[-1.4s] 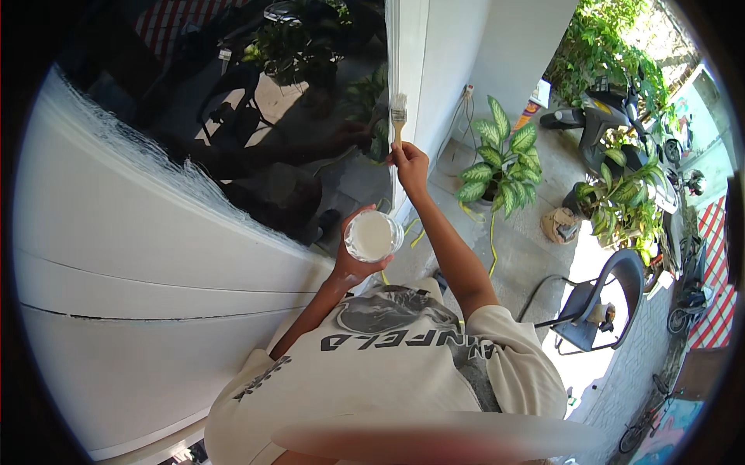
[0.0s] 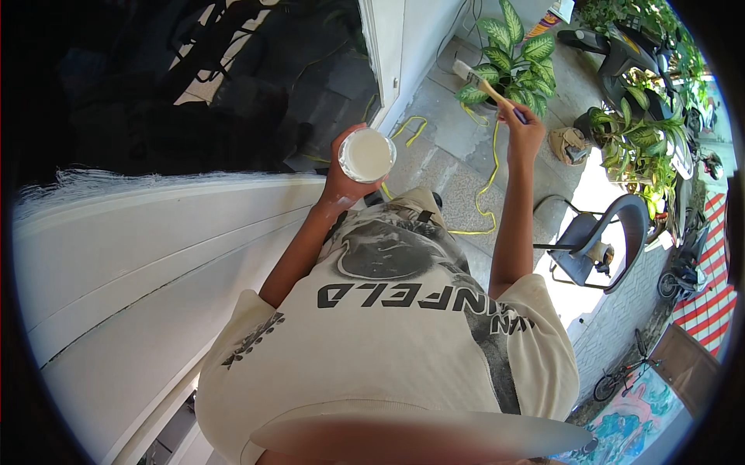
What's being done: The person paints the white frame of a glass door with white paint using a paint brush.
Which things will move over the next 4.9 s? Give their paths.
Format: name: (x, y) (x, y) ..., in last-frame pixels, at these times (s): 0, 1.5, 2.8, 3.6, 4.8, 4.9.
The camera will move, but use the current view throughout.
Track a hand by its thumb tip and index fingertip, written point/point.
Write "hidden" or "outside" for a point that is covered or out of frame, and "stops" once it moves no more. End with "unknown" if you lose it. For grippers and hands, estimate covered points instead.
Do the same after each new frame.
wooden paint brush with purple handle tip: (488, 90) (514, 149) (501, 176) (433, 152) (379, 88) (382, 79)
clear plastic cup of white paint: (367, 156) (484, 154) (456, 159) (391, 156) (345, 208) (346, 208)
left hand: (388, 180)/(360, 131) (493, 182)/(478, 127) (458, 184)/(443, 135) (400, 178)/(381, 137) (366, 226)/(339, 183) (367, 227)/(340, 183)
right hand: (499, 105)/(500, 103) (508, 154)/(511, 138) (511, 184)/(515, 171) (452, 168)/(446, 166) (381, 95)/(382, 95) (382, 91)/(382, 89)

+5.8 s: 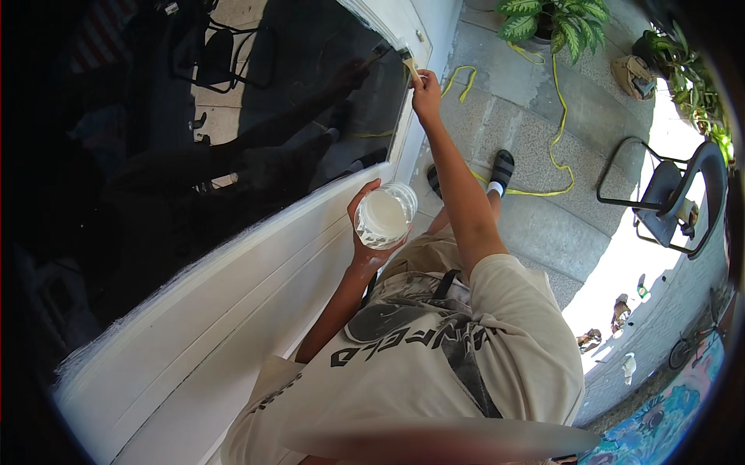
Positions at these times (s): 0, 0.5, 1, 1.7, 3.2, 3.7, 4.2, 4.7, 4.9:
wooden paint brush with purple handle tip: (411, 66) (369, 28) (411, 69) (377, 20) (415, 76) (382, 53) (428, 85) (374, 48) (391, 54)
right hand: (414, 75)/(414, 74) (385, 45)/(384, 44) (412, 72)/(415, 73) (381, 35)/(381, 33) (419, 82)/(423, 84) (389, 67)/(388, 66) (429, 92)/(431, 93) (386, 65)/(384, 64) (398, 64)/(396, 63)

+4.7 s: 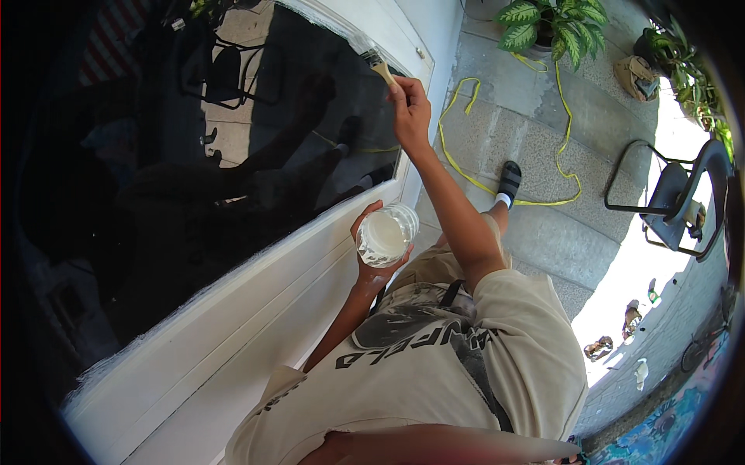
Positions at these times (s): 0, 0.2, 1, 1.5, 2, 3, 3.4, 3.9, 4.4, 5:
wooden paint brush with purple handle tip: (381, 67) (398, 71) (406, 79) outside hidden hidden hidden (386, 79) (435, 232) (448, 274)
clear plastic cup of white paint: (387, 235) (386, 236) (389, 232) (393, 218) (388, 210) (381, 219) (400, 246) (411, 296) (425, 345) (445, 348)
left hand: (412, 248)/(373, 211) (412, 248)/(373, 211) (417, 244)/(372, 211) (429, 226)/(367, 202) (431, 209)/(355, 201) (423, 215)/(346, 217) (444, 247)/(369, 238) (446, 295)/(377, 295) (459, 343)/(401, 343) (480, 337)/(419, 353)
right hand: (393, 84)/(391, 83) (405, 81)/(404, 80) (408, 86)/(411, 90) outside unknown

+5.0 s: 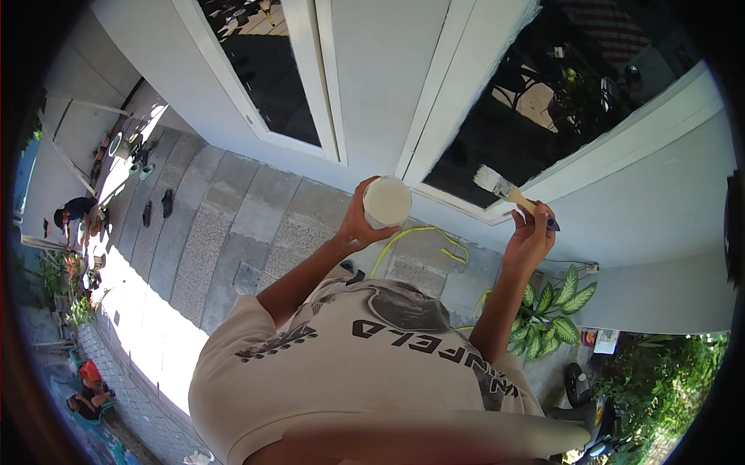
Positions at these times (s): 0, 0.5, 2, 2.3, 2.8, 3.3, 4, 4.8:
wooden paint brush with purple handle tip: (517, 198) (580, 263) (564, 282) (558, 297) (548, 304) (524, 269) (501, 276) (489, 232)
clear plastic cup of white paint: (387, 202) (485, 242) (524, 267) (521, 272) (509, 277) (489, 245) (479, 234) (456, 208)
left hand: (398, 232)/(380, 180) (482, 268)/(486, 217) (515, 287)/(528, 244) (511, 290)/(525, 251) (499, 294)/(516, 258) (478, 260)/(498, 228) (468, 251)/(490, 224) (447, 223)/(469, 200)
right hand: (544, 208)/(540, 202) (605, 267)/(603, 259) (570, 283)/(574, 281) (567, 298)/(570, 297) (556, 308)/(555, 306) (535, 278)/(531, 276) (504, 293)/(502, 286) (487, 241)/(487, 239)

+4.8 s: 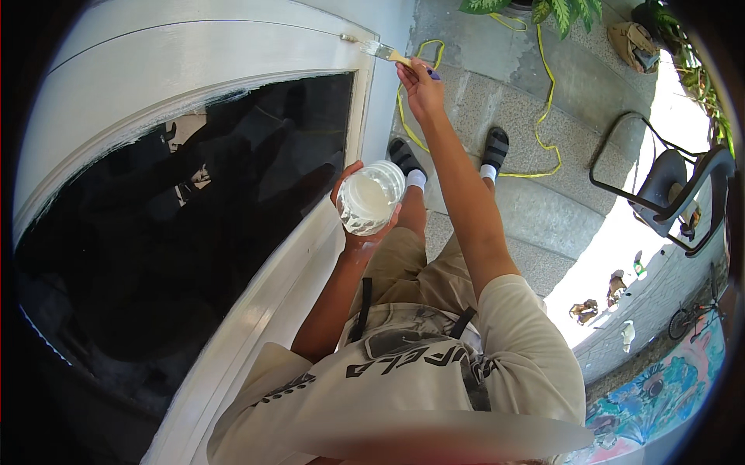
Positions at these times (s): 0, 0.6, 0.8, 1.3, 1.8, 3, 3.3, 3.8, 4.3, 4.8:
wooden paint brush with purple handle tip: (398, 58) (376, 51) (391, 59) (392, 57) (356, 36) (344, 42) (377, 66) (311, 53) (315, 49) (385, 49)
clear plastic cup of white paint: (371, 199) (366, 209) (366, 208) (365, 209) (363, 213) (364, 214) (362, 212) (357, 211) stops
left hand: (401, 207)/(351, 174) (395, 216)/(355, 180) (395, 216)/(356, 181) (388, 218)/(358, 182) (389, 221)/(352, 191) (388, 221)/(352, 192) (387, 219)/(351, 189) (382, 216)/(344, 190) stops
right hand: (415, 61)/(411, 60) (382, 61)/(381, 50) (395, 65)/(395, 58) (403, 59)/(401, 56) (376, 35)/(370, 33) (365, 43)/(361, 39) (389, 64)/(385, 63) (337, 49)/(330, 46) (325, 47)/(323, 43) (396, 46)/(394, 45)

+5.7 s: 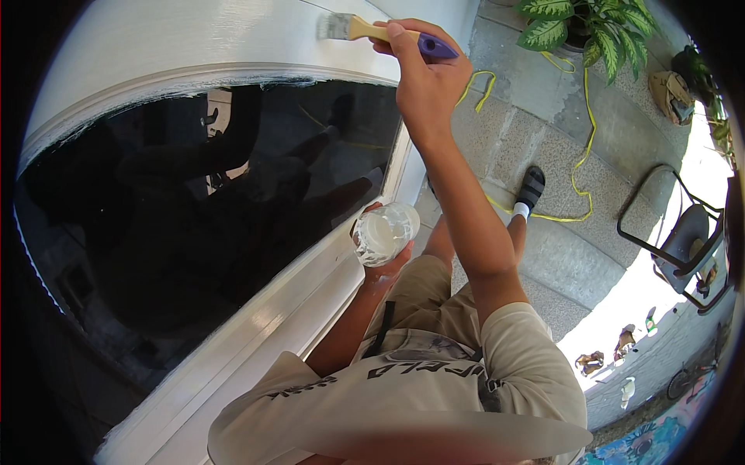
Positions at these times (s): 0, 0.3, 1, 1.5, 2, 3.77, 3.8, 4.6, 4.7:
wooden paint brush with purple handle tip: (375, 33) (405, 60) (396, 60) (341, 70) (465, 62) (455, 87) (456, 88) (445, 85) (440, 78)
right hand: (395, 28)/(391, 25) (428, 60)/(423, 56) (380, 58)/(370, 51) (330, 69)/(323, 56) (431, 55)/(436, 55) (462, 81)/(460, 82) (465, 82)/(463, 84) (454, 85)/(453, 85) (456, 78)/(453, 78)

